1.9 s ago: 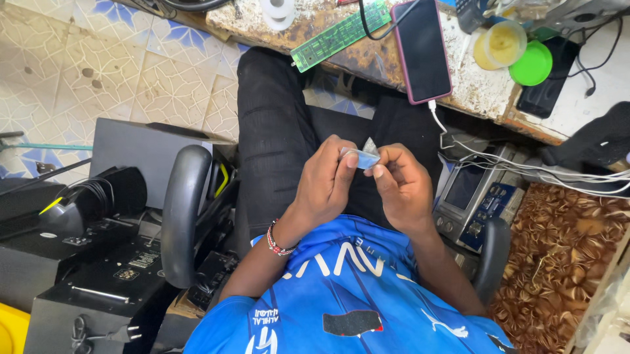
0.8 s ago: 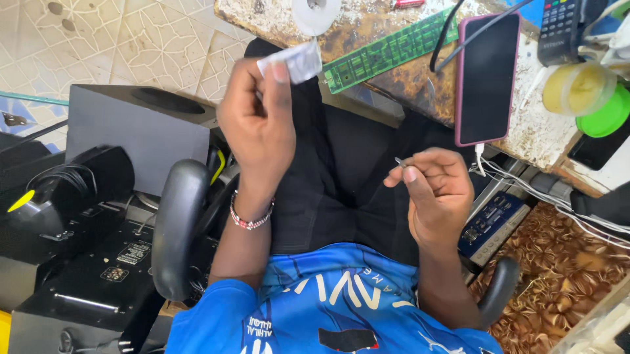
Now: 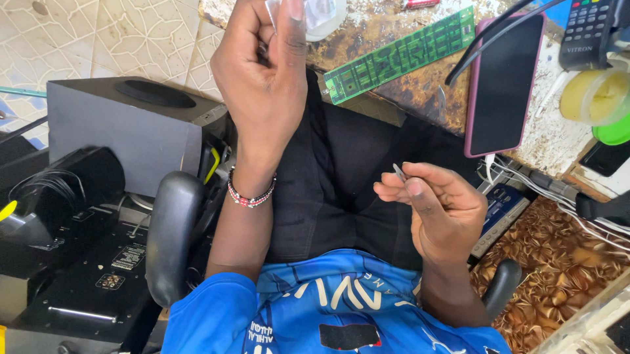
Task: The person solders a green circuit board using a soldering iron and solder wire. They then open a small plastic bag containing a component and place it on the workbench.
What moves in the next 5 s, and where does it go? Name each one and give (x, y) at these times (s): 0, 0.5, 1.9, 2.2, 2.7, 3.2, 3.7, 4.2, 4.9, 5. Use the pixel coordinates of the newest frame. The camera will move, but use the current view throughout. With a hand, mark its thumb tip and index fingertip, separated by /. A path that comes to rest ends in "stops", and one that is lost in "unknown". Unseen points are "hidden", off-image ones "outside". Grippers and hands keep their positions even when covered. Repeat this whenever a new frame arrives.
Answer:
silver and green foil blade packet: (313, 12) outside (414, 321) (428, 349) outside (428, 341) (379, 321) outside outside outside
small steel scalpel blade: (400, 172) (394, 170) outside outside outside outside outside outside outside outside
left hand: (292, 12)/(277, 62) (287, 10)/(275, 58) outside outside outside outside outside outside outside outside
right hand: (411, 187)/(408, 171) (406, 184)/(403, 169) outside outside outside outside outside outside outside outside

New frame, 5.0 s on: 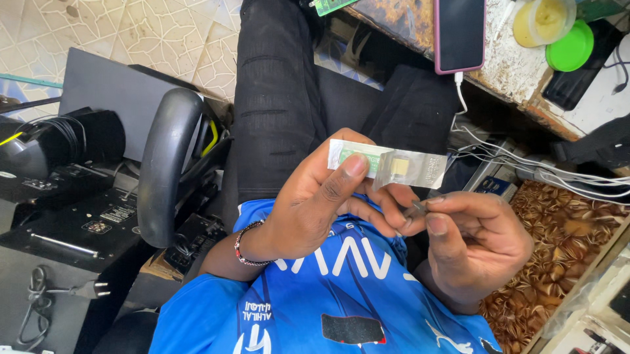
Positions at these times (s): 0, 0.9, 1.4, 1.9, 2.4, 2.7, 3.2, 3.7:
silver and green foil blade packet: (387, 164) (378, 161) (351, 103) outside outside stops
small steel scalpel blade: (414, 209) (418, 201) (418, 187) (384, 153) (353, 99) (205, 32) outside outside
left hand: (359, 168)/(383, 174) (349, 165)/(372, 171) (324, 107)/(338, 112) outside outside/(195, 8) outside/(214, 8) outside outside
right hand: (433, 215)/(437, 209) (436, 209)/(438, 208) (443, 198)/(441, 185) (406, 164)/(397, 148) (372, 116)/(372, 104) (237, 48)/(230, 40) outside outside

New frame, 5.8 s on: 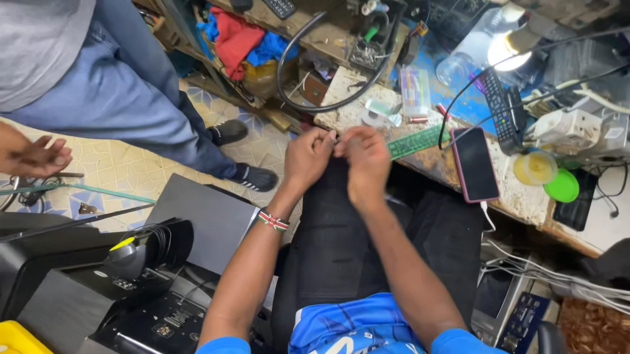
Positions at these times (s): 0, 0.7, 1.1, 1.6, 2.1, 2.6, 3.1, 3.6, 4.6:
small steel scalpel blade: hidden (359, 139) (354, 148) (355, 147) (373, 148) (420, 167) (419, 154) (401, 153) (407, 163)
left hand: (335, 145)/(333, 148) (355, 152)/(356, 146) (353, 149)/(351, 142) (351, 151)/(349, 146) (333, 136)/(335, 134) (365, 160)/(369, 159) (397, 163)/(391, 135) (394, 164)/(387, 141) (395, 158)/(387, 145)
right hand: (344, 142)/(350, 136) (365, 153)/(370, 149) (360, 158)/(366, 149) (357, 158)/(361, 153) (381, 157)/(382, 154) (430, 174)/(431, 171) (426, 158)/(425, 156) (408, 156)/(407, 154) (412, 159)/(413, 165)

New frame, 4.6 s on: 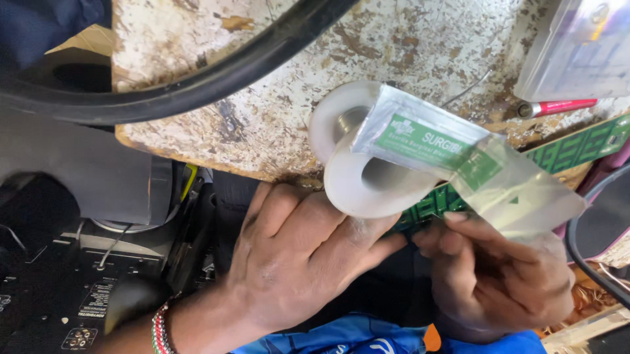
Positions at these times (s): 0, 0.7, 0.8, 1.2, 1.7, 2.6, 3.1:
left hand: (407, 237)/(396, 202) (400, 235)/(384, 214) (399, 235)/(384, 215) (396, 239)/(381, 220) (396, 238)/(377, 223) stops
right hand: (454, 229)/(451, 221) (440, 231)/(438, 219) (442, 230)/(438, 220) (443, 231)/(439, 223) (442, 232)/(439, 222) (443, 234)/(441, 225) (444, 232)/(443, 226)

